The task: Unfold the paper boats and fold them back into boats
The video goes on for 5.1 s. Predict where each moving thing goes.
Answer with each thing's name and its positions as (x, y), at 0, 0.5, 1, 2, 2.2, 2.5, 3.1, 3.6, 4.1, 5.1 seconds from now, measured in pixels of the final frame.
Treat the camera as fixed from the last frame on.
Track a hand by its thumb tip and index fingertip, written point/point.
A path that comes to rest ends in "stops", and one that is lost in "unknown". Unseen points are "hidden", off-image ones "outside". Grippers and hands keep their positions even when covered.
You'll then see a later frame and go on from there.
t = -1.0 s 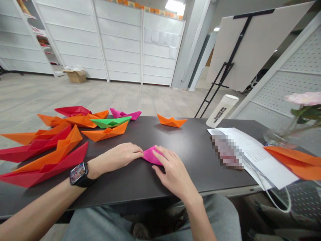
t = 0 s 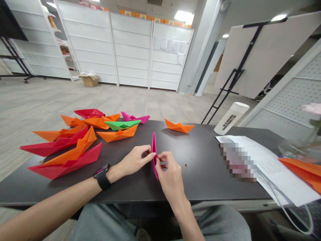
pink origami paper boat: (154, 155) (158, 158) (156, 162) (154, 159) (155, 159) (155, 159) (157, 159) (156, 159) (158, 159) (158, 164)
left hand: (156, 153)/(151, 159) (147, 154)/(146, 156) (147, 157)/(157, 157) (140, 189)/(157, 172) (140, 189)/(157, 172) (139, 188)/(156, 171) (141, 194)/(158, 172) (140, 195)/(157, 172) (145, 185)/(157, 173) (153, 157)/(151, 147)
right hand: (159, 160)/(156, 159) (166, 158)/(162, 157) (169, 159)/(158, 155) (160, 171)/(153, 165) (159, 174)/(152, 163) (163, 171)/(155, 163) (164, 174)/(157, 163) (163, 175)/(156, 166) (166, 173)/(158, 168) (166, 158)/(162, 158)

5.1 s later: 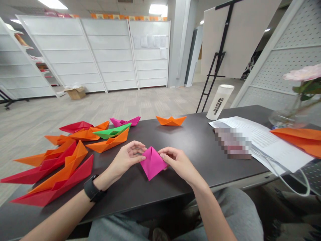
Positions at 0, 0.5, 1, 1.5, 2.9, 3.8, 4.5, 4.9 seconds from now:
pink origami paper boat: (152, 163) (150, 165) (153, 161) (153, 158) (152, 148) (150, 151) (151, 149) (147, 144)
left hand: (147, 158)/(144, 148) (145, 154)/(144, 152) (142, 149)/(138, 148) (144, 152)/(143, 150) (144, 153)/(142, 146) (145, 154)/(144, 149) (145, 151)/(143, 148) (142, 149)/(137, 147)
right hand: (159, 155)/(156, 157) (163, 158)/(156, 159) (167, 150)/(163, 148) (164, 149)/(162, 150) (167, 147)/(169, 148) (163, 151)/(173, 155) (152, 153)/(153, 148) (164, 145)/(161, 145)

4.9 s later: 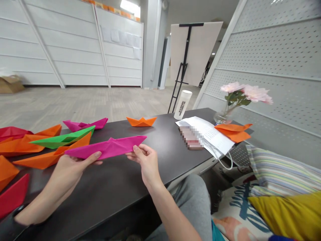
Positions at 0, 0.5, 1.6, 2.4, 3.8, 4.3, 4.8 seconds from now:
pink origami paper boat: (109, 148) (115, 151) (168, 120) stops
orange origami paper boat: (56, 155) (56, 155) (56, 155) (56, 155) (56, 155) (70, 145) (102, 141)
right hand: (131, 146)/(130, 147) (137, 149)/(143, 136) (176, 121)/(177, 120) (173, 124)/(173, 122) (128, 125)/(122, 122) (134, 132)/(128, 131) (114, 138)/(112, 133)

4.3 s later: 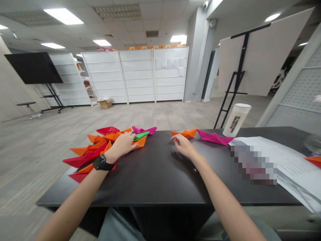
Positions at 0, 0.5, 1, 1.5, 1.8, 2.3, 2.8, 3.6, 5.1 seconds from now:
orange origami paper boat: (137, 143) (156, 144) (157, 148) (158, 143) (157, 139) (159, 147) (160, 146) (158, 147) (157, 152)
left hand: (139, 145)/(139, 142) (156, 146)/(153, 143) (153, 144)/(158, 143) (151, 141)/(150, 143) (150, 140)/(150, 142) (152, 154)/(157, 157) (150, 153)/(155, 154) (155, 148)/(149, 137) (149, 144)/(146, 141)
right hand: (177, 143)/(172, 141) (163, 143)/(161, 139) (158, 149)/(157, 140) (163, 144)/(163, 133) (164, 141)/(167, 134) (162, 149)/(158, 144) (164, 145)/(162, 145) (164, 139)/(163, 139) (163, 145)/(160, 142)

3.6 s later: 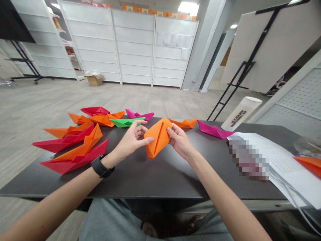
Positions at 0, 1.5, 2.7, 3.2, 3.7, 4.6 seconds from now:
orange origami paper boat: (157, 137) (157, 144) (158, 143) (154, 138) (157, 148) (158, 135)
left hand: (154, 139)/(148, 124) (148, 134)/(144, 129) (151, 148)/(154, 131) (148, 146)/(147, 154) (150, 151)/(151, 157) (139, 124)/(143, 125)
right hand: (167, 128)/(165, 128) (166, 136)/(161, 132) (168, 139)/(171, 122) (174, 156)/(171, 155) (166, 145)/(160, 151) (178, 132)/(170, 128)

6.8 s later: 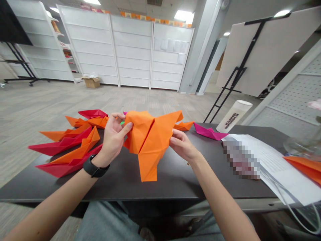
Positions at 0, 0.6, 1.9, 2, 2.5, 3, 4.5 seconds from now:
orange origami paper boat: (150, 139) (155, 132) (156, 125) (158, 124) (157, 124) (146, 119) (153, 182)
left hand: (133, 124)/(123, 119) (136, 124)/(138, 119) (151, 149)/(154, 139) (152, 147)/(154, 140) (136, 126)/(136, 122) unknown
right hand: (170, 139)/(167, 136) (176, 126)/(177, 127) (180, 120)/(179, 120) (182, 119)/(178, 120) (179, 126)/(177, 122) (179, 126)/(178, 122) (169, 169)/(168, 155)

